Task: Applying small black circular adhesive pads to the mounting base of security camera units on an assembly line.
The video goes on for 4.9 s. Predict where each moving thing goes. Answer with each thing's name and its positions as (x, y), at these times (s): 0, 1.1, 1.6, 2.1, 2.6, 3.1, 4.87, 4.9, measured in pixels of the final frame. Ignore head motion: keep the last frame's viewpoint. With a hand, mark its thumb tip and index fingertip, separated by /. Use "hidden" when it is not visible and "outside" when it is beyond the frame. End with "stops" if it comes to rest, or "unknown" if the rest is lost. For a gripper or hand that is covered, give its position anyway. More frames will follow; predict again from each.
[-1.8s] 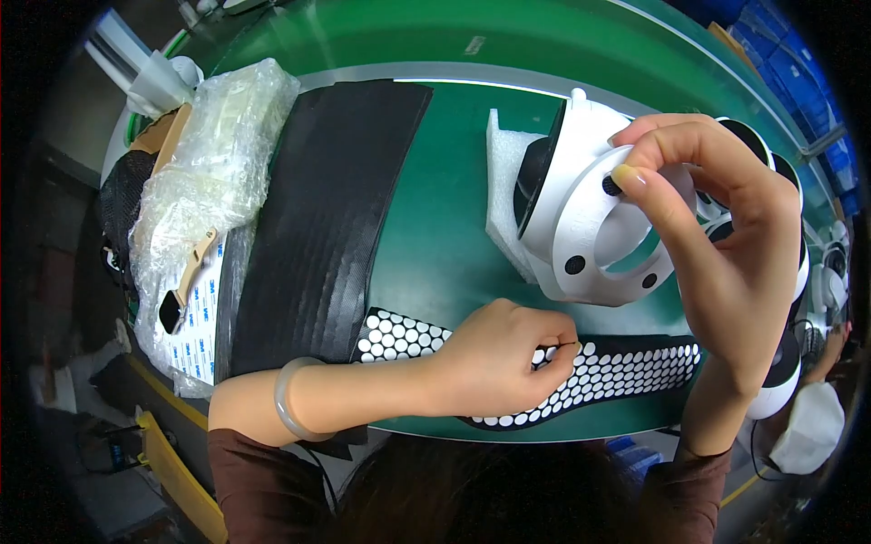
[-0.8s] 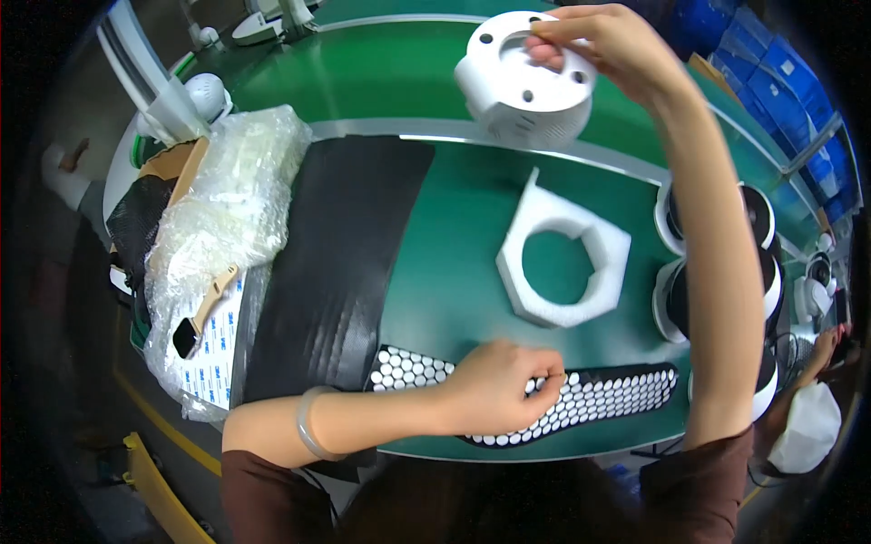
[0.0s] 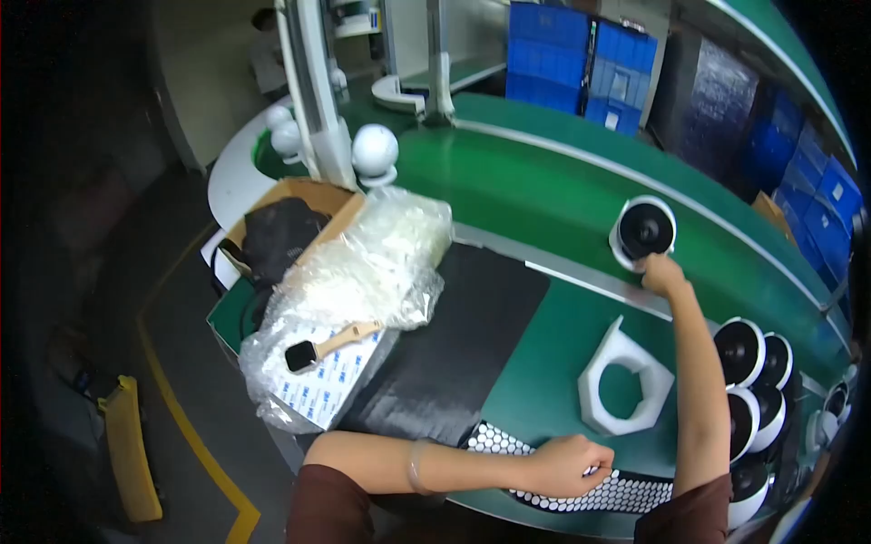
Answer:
white spherical camera unit: (644, 231) (770, 338) stops
white spherical camera unit: (374, 152) (374, 152) (374, 152) (374, 152) (374, 152) (374, 152) (636, 386) (640, 387)
left hand: (605, 474)/(600, 474) (594, 468)/(590, 466) (586, 470)/(582, 468) (571, 475)/(567, 472) (578, 478)/(576, 476) (581, 485)/(581, 482) (582, 476)/(579, 472) (585, 472)/(582, 468)
right hand: (644, 279)/(635, 273) (630, 485)/(631, 478) (642, 500)/(648, 494) (725, 504)/(771, 466) (739, 507)/(775, 455) (746, 485)/(803, 433) (631, 350)/(629, 344) (634, 348)/(628, 345)

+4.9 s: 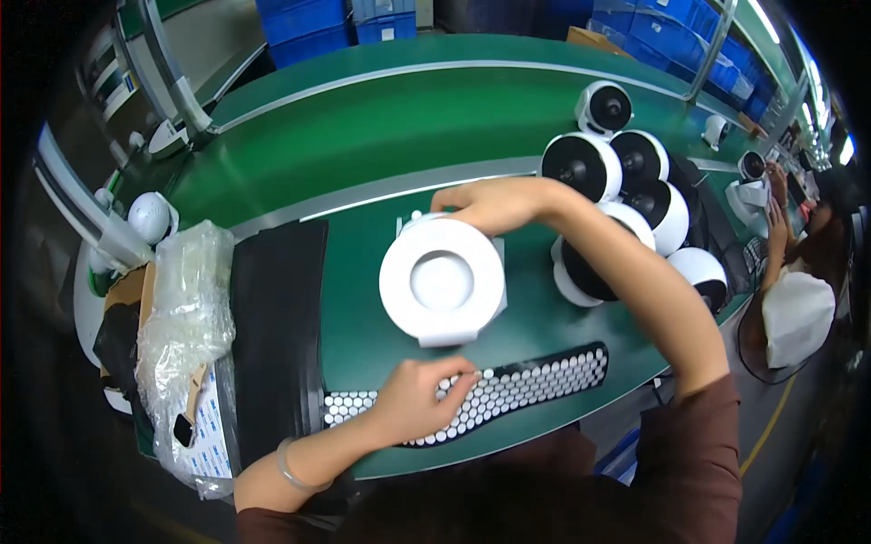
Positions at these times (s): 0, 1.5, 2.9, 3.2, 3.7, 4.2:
white spherical camera unit: (442, 276) (447, 275) (464, 272) (462, 273) (476, 264) (468, 264)
small black round pad: hidden (484, 376) (515, 242) (510, 241) (507, 232) (505, 223)
right hand: (423, 236)/(440, 232) (502, 374)/(501, 365) (504, 236)/(514, 238) (498, 241)/(511, 227) (495, 227)/(495, 234) (526, 359)/(515, 336)

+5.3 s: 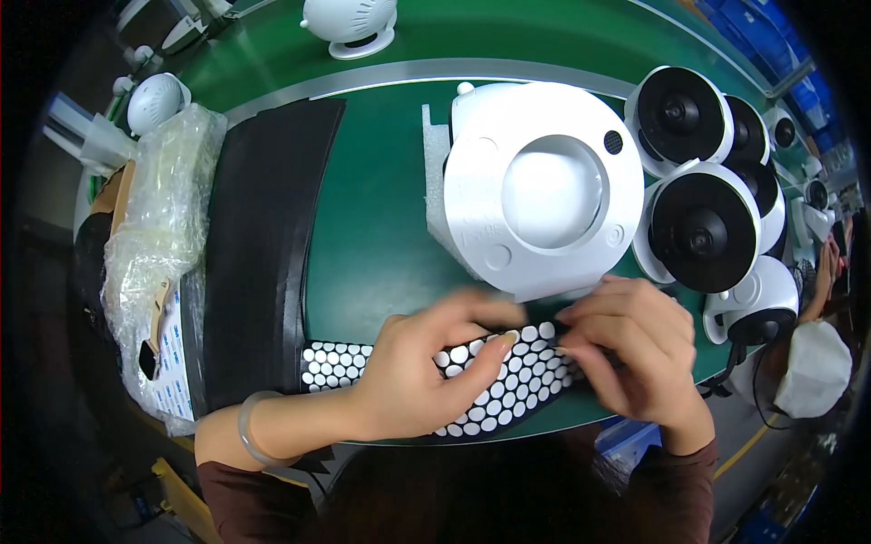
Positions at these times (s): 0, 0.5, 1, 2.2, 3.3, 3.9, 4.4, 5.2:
white spherical camera unit: (542, 188) (547, 186) (554, 183) (523, 202) (531, 198) (527, 197) (527, 197) (535, 196)
black sheet of adhesive dots: (483, 384) (497, 362) (490, 363) (495, 362) (504, 377) (505, 396) (508, 404) (503, 372)
small black round pad: hidden (626, 239) (626, 234) (599, 257) (587, 258) stops
small black round pad: hidden hidden hidden hidden hidden hidden (543, 364) (518, 289)
left hand: (504, 346)/(500, 309) (506, 351)/(490, 268) (507, 349)/(494, 273) (504, 352)/(493, 276) (501, 325)/(475, 284) (536, 360)/(535, 357) (529, 381)/(528, 377) (515, 355)/(493, 276)
right hand: (576, 343)/(583, 333) (644, 237)/(642, 230) (636, 233)/(642, 222) (599, 274)/(631, 215) (590, 338)/(586, 326) (575, 356)/(568, 337) (570, 362)/(575, 350) (557, 285)/(567, 273)

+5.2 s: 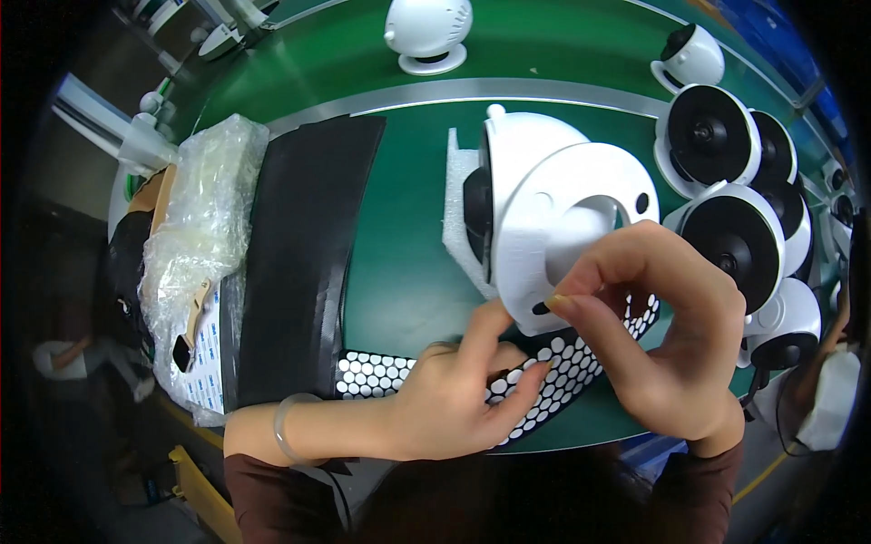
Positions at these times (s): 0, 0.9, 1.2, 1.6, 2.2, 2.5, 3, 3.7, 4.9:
white spherical camera unit: (561, 220) (555, 220) (557, 223) (546, 229) (546, 229) (546, 229) (546, 229) (540, 224) (548, 225)
black sheet of adhesive dots: (524, 388) (514, 388) (502, 391) (516, 425) (514, 424) (515, 423) (518, 414) (509, 403) (515, 395)
small black round pad: (542, 309) (500, 312) stops
small black round pad: hidden hidden hidden hidden hidden (550, 377) (552, 328) (549, 221) (518, 225)
left hand: (537, 372)/(519, 296) (534, 370)/(520, 303) (524, 368)/(504, 303) (527, 405)/(510, 395) (527, 384)/(529, 381) (532, 393)/(532, 385) (537, 391)/(534, 381) (533, 390)/(533, 381) (527, 347)/(504, 308)
right hand: (576, 308)/(585, 297) (584, 274)/(579, 256) (541, 299)/(555, 299) (589, 392)/(587, 366) (587, 403)/(576, 371) (575, 383)/(584, 373) (638, 361)/(642, 355) (545, 220)/(557, 208) (630, 309)/(624, 254)

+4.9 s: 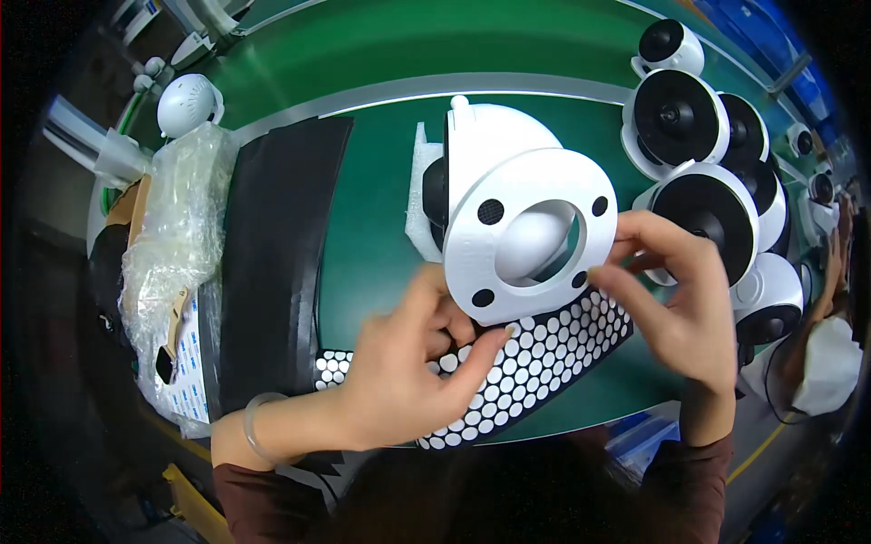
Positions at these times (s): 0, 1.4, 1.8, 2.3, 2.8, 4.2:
white spherical camera unit: (520, 211) (487, 16) (547, 18) stops
white spherical camera unit: (189, 105) (189, 105) (206, 76) (246, 35) (486, 200) (508, 201)
black sheet of adhesive dots: (497, 381) (492, 375) (457, 385) (469, 374) (501, 369) (482, 420)
left hand: (505, 332)/(480, 293) (541, 342)/(502, 359) (537, 328)/(539, 308) (537, 317)/(530, 327) (524, 335)/(526, 341) (500, 387)/(503, 381)
right hand: (607, 289)/(598, 233) (484, 75)/(477, 64) (268, 101)/(260, 35) (279, 30)/(317, 5) (497, 107)/(499, 132) (551, 379)/(548, 354)

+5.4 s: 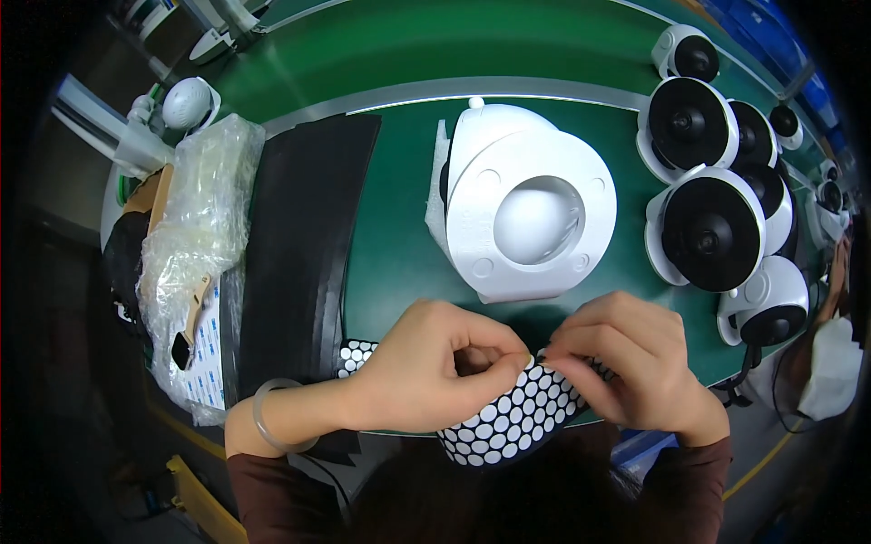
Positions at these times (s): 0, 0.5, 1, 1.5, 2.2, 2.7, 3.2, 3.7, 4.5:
black sheet of adhesive dots: (504, 412) (504, 409) (492, 393) (470, 394) (498, 400) (505, 398) (502, 404) (500, 409) (501, 373)
small black round pad: (540, 359) (523, 319) (500, 270) (511, 269) (480, 279) stops
small black round pad: hidden hidden hidden hidden hidden hidden hidden (537, 364) (587, 271)
left hand: (516, 368)/(514, 372) (510, 365)/(514, 366) (497, 344)/(489, 334) (502, 342)/(497, 326) (513, 379)/(516, 375) (515, 387)/(530, 365) (515, 379)/(519, 367) (516, 377)/(519, 369) (504, 354)/(508, 345)
right hand: (559, 363)/(565, 351) (571, 360)/(575, 347) (526, 268)/(525, 258) (524, 269)/(525, 258) (599, 316)/(589, 276) (577, 369)/(568, 346) (567, 367)/(570, 348) (564, 366)/(570, 353) (599, 270)/(602, 254)

